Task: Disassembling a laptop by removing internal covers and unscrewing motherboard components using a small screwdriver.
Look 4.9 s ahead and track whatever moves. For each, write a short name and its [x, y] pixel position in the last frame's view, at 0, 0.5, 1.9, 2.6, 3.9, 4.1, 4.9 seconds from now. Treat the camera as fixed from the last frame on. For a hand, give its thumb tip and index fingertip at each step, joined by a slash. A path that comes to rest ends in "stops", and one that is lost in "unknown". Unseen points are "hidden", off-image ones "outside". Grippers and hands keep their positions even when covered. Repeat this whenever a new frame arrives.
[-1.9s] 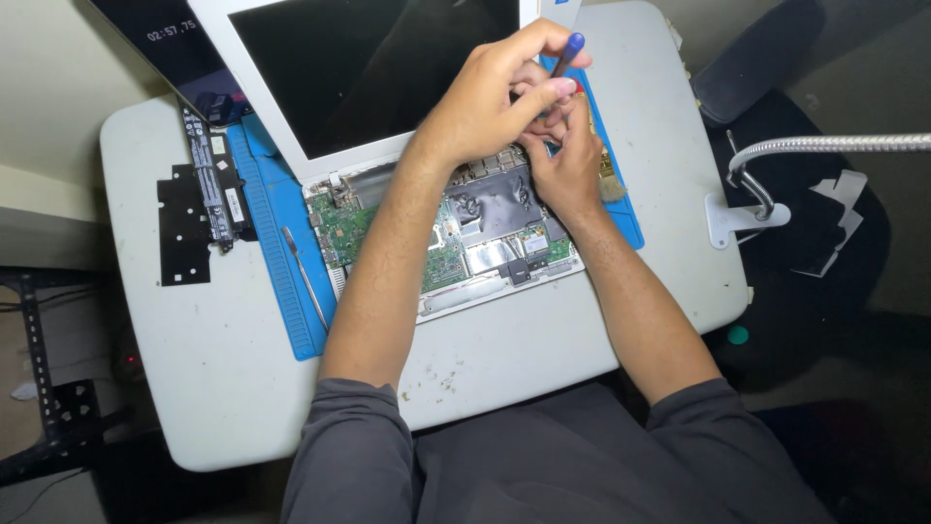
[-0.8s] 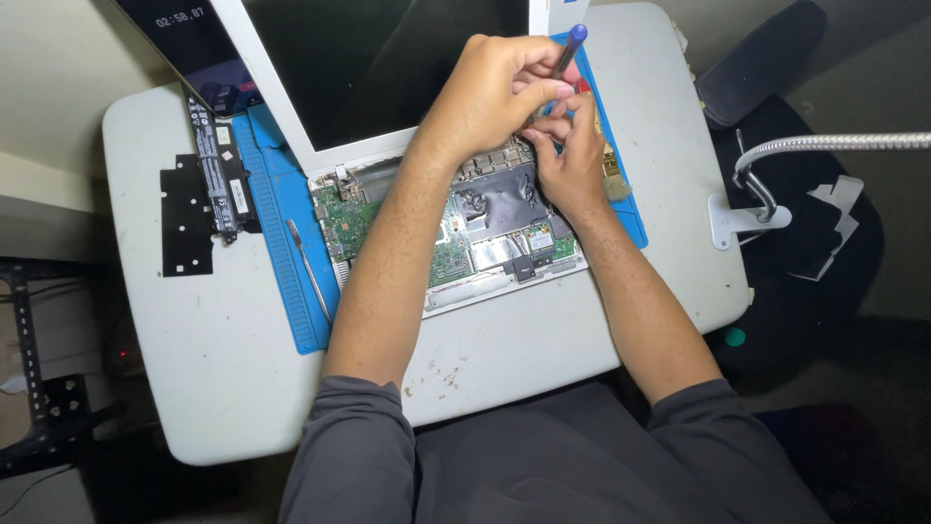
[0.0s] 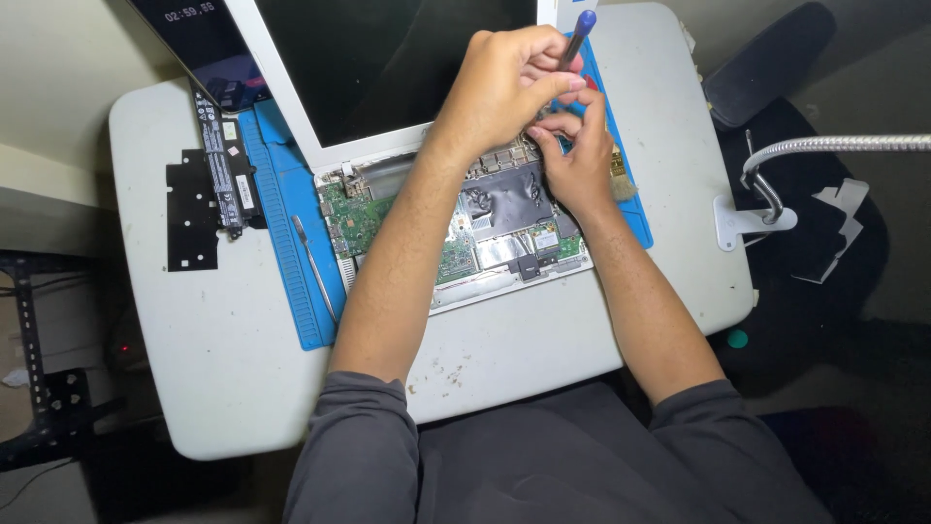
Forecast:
small blue-capped screwdriver: [570, 52] [567, 58] [529, 59] [546, 43] [260, 241] [265, 211] hidden
white ASUS laptop screen: [400, 58] [400, 58] [400, 58] [400, 58] [400, 58] [400, 58] [413, 39]
left hand: [576, 79]/[554, 85] [602, 82]/[543, 69] [536, 16]/[530, 12] [571, 49]/[534, 55] [276, 236]/[257, 242] [284, 233]/[267, 237] [319, 93]/[265, 70]
right hand: [535, 128]/[563, 103] [535, 137]/[555, 107] [546, 127]/[548, 123] [544, 128]/[584, 119] [523, 138]/[536, 131] [522, 141]/[535, 135] [521, 147]/[534, 134]

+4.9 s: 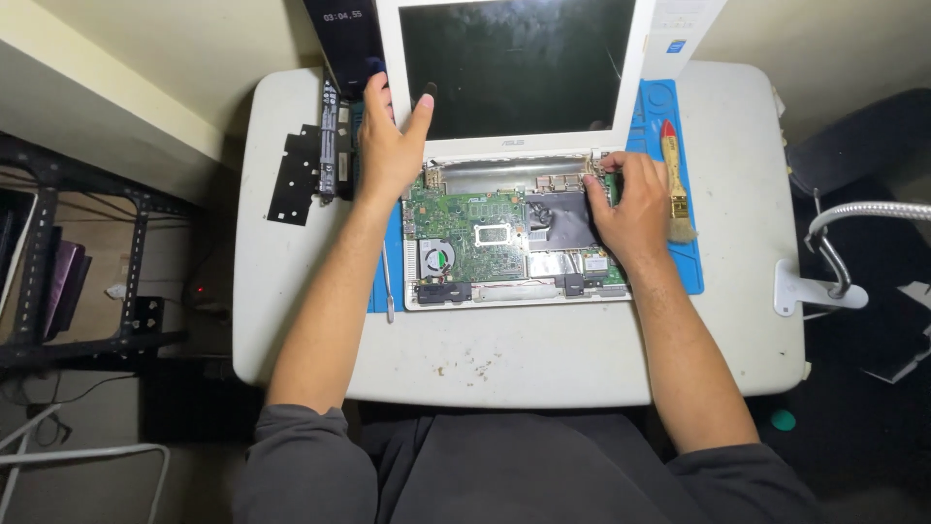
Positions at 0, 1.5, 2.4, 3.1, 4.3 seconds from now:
white ASUS laptop screen: [515, 67] [523, 65] [480, 99] [480, 104] [460, 96]
left hand: [425, 100]/[386, 75] [384, 70]/[397, 95] [340, 103]/[356, 125] [339, 105]/[353, 126] [320, 107]/[339, 120]
right hand: [590, 177]/[605, 167] [614, 184]/[617, 171] [618, 209]/[595, 205] [593, 235]/[594, 232] [596, 256]/[633, 239]

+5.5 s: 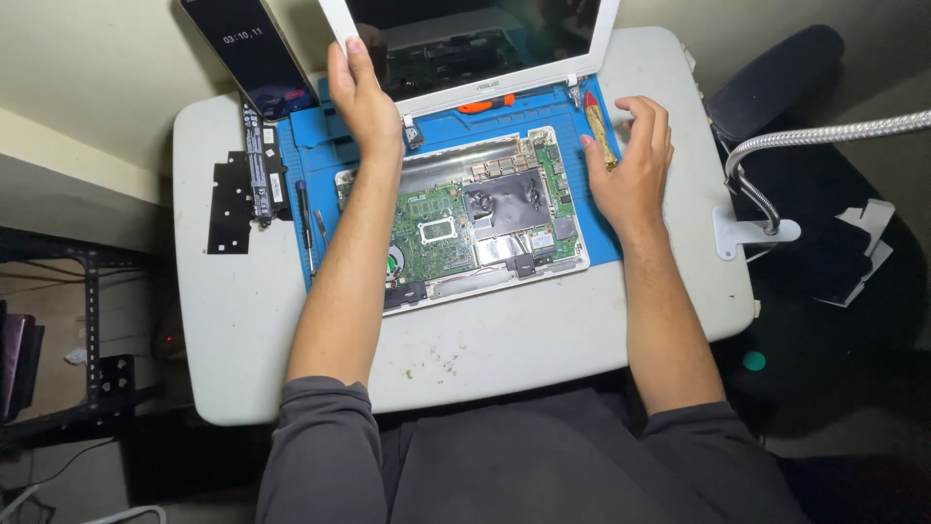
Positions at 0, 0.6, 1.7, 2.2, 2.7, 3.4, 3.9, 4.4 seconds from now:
small blue-capped screwdriver: [305, 221] [305, 221] [305, 221] [305, 221] [294, 205] [274, 140] stops
white ASUS laptop screen: [474, 29] [476, 27] [474, 51] stops
left hand: [348, 43]/[368, 57] [357, 35]/[377, 52] [350, 147]/[338, 158] [320, 243]/[303, 254] [300, 227]/[297, 240] [279, 148]/[287, 145] stops
right hand: [589, 139]/[617, 107] [564, 152]/[581, 127] [542, 166]/[559, 144] [458, 216]/[454, 186] [451, 207]/[447, 191] [445, 214]/[447, 194] stops

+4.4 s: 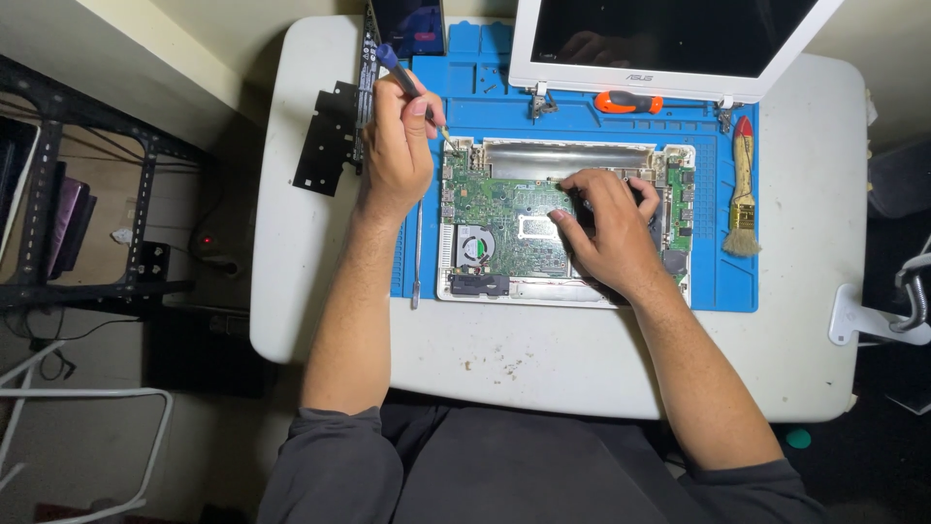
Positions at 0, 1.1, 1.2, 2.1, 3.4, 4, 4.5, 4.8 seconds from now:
small blue-capped screwdriver: [412, 90] [434, 97] [444, 95] [471, 80] hidden [464, 138] [456, 138] hidden
left hand: [413, 100]/[424, 99] [434, 103]/[447, 103] [445, 105]/[460, 94] [492, 90]/[456, 110] [449, 91]/[430, 120] [436, 89]/[408, 117] [439, 95]/[409, 98] [459, 83]/[439, 95]

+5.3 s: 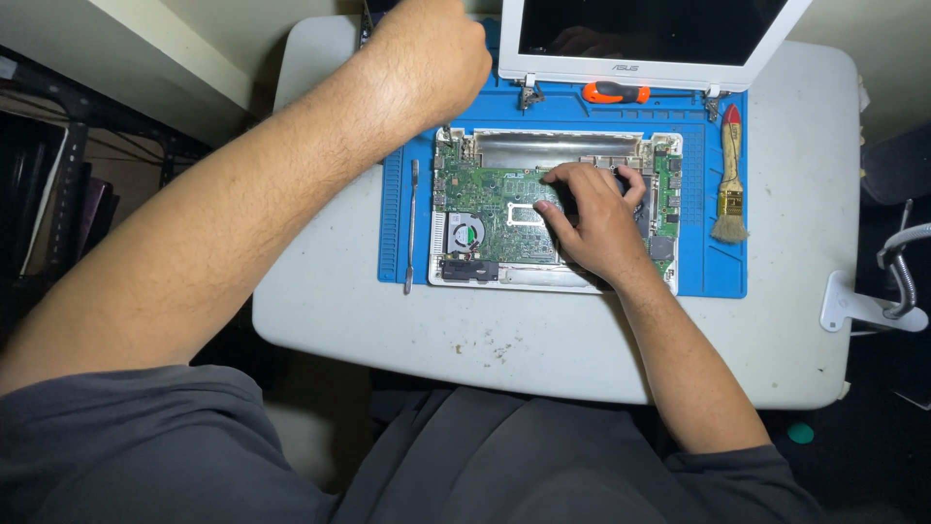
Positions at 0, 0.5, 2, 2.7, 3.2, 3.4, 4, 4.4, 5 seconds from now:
small blue-capped screwdriver: hidden hidden [447, 121] [447, 118] [447, 116] [447, 116] [481, 165] [505, 183] [431, 127]
left hand: [438, 66]/[416, 83] [439, 69]/[411, 87] [416, 66]/[408, 86] [427, 68]/[421, 90] [425, 67]/[421, 94] [442, 100]/[393, 99] [468, 153]/[447, 161] [500, 175]/[483, 174] [394, 105]/[404, 126]
right hand: [540, 203]/[546, 186] [539, 203]/[546, 185] [539, 201]/[547, 184] [540, 200]/[547, 184] [541, 200]/[547, 183] [542, 199]/[549, 177] [558, 186]/[565, 188] [537, 216]/[555, 196] [523, 215]/[536, 174]

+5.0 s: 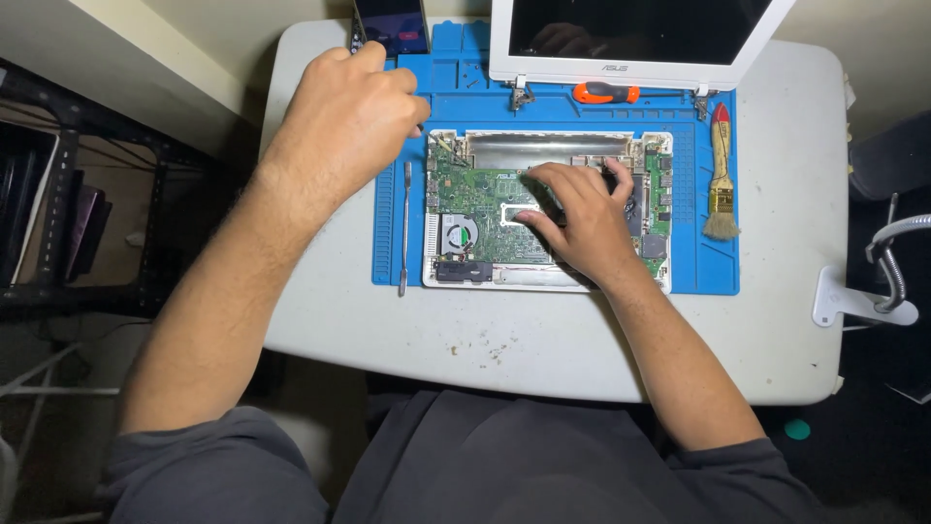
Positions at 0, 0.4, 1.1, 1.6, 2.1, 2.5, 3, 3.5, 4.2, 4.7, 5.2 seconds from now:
small blue-capped screwdriver: [422, 131] [422, 132] hidden hidden hidden hidden hidden hidden hidden hidden [467, 145]
left hand: [385, 110]/[395, 131] [396, 114]/[400, 129] [459, 116]/[440, 146] [456, 110]/[462, 122] [454, 106]/[459, 123] [457, 106]/[458, 128] [451, 103]/[445, 134] [452, 102]/[441, 129] [457, 105]/[452, 122] [459, 100]/[445, 128] [449, 131]/[413, 140]
right hand: [516, 217]/[528, 177] [515, 219]/[529, 176] [514, 221]/[529, 179] [513, 221]/[527, 183] [513, 219]/[527, 184] [514, 220]/[527, 183] [512, 227]/[520, 191] [507, 248]/[511, 199] [505, 241]/[507, 200] [504, 240]/[507, 200] [520, 213]/[530, 176]

